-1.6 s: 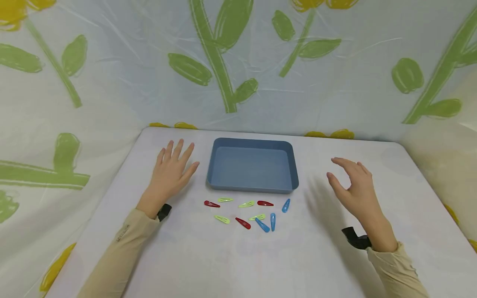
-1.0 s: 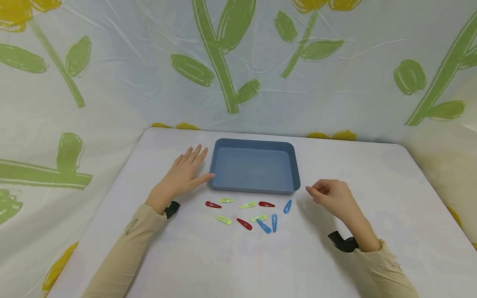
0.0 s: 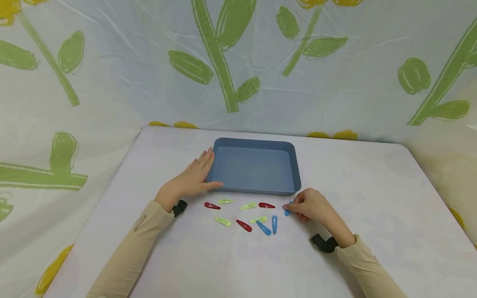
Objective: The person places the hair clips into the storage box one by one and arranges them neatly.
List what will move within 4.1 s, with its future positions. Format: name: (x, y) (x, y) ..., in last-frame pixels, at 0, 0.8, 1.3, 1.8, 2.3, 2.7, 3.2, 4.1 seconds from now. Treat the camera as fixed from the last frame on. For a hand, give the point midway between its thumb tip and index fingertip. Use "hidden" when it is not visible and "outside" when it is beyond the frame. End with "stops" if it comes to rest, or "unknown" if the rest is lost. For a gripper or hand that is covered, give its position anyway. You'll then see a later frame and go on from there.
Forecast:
blue hair clip: (288, 209) (290, 210) (290, 213) (290, 204) (288, 192) (285, 182) (276, 164) (253, 139)
right hand: (292, 212) (291, 212) (291, 214) (292, 206) (290, 192) (285, 180) (276, 162) (254, 138)

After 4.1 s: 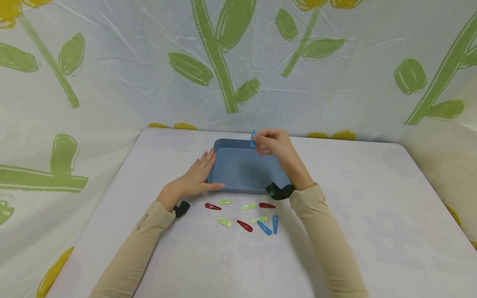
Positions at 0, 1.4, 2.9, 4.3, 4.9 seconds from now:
blue hair clip: (253, 139) (233, 147) (231, 157) stops
right hand: (255, 138) (235, 148) (233, 156) (241, 152) (250, 161)

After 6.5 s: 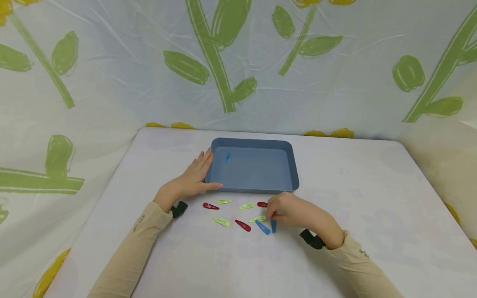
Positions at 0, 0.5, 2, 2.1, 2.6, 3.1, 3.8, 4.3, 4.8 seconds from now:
blue hair clip: (274, 223) (274, 223) (275, 222) (275, 222) (277, 222) (274, 222) (272, 219) (270, 218) (266, 211)

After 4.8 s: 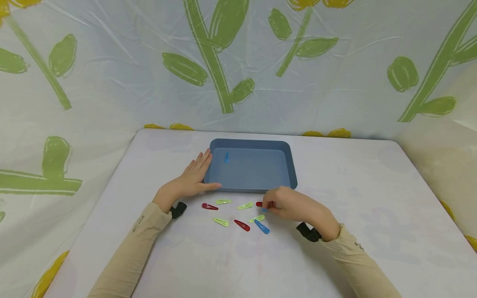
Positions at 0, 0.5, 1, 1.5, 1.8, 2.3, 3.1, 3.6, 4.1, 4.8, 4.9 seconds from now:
blue hair clip: (265, 210) (259, 200) (254, 190) (250, 180) (246, 175) (241, 166) (238, 153) (238, 153) (240, 153) (240, 157) (240, 157)
right hand: (268, 212) (262, 203) (258, 193) (252, 184) (248, 177) (242, 166) (240, 154) (238, 152) (241, 152) stops

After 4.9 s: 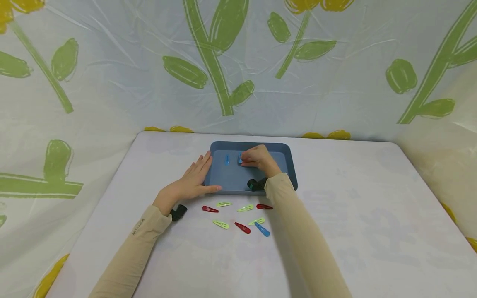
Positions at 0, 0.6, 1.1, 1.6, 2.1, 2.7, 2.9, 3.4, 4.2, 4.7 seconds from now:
right hand: (242, 157) (243, 160) (241, 161) (241, 161) (241, 161) (240, 162) (240, 162) (241, 160) (245, 157) (250, 162)

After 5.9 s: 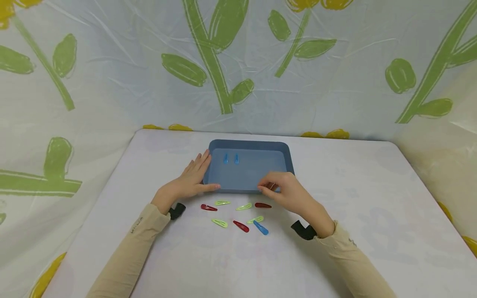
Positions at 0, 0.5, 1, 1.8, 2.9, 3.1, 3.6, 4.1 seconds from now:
right hand: (259, 191) (261, 204) (262, 208) stops

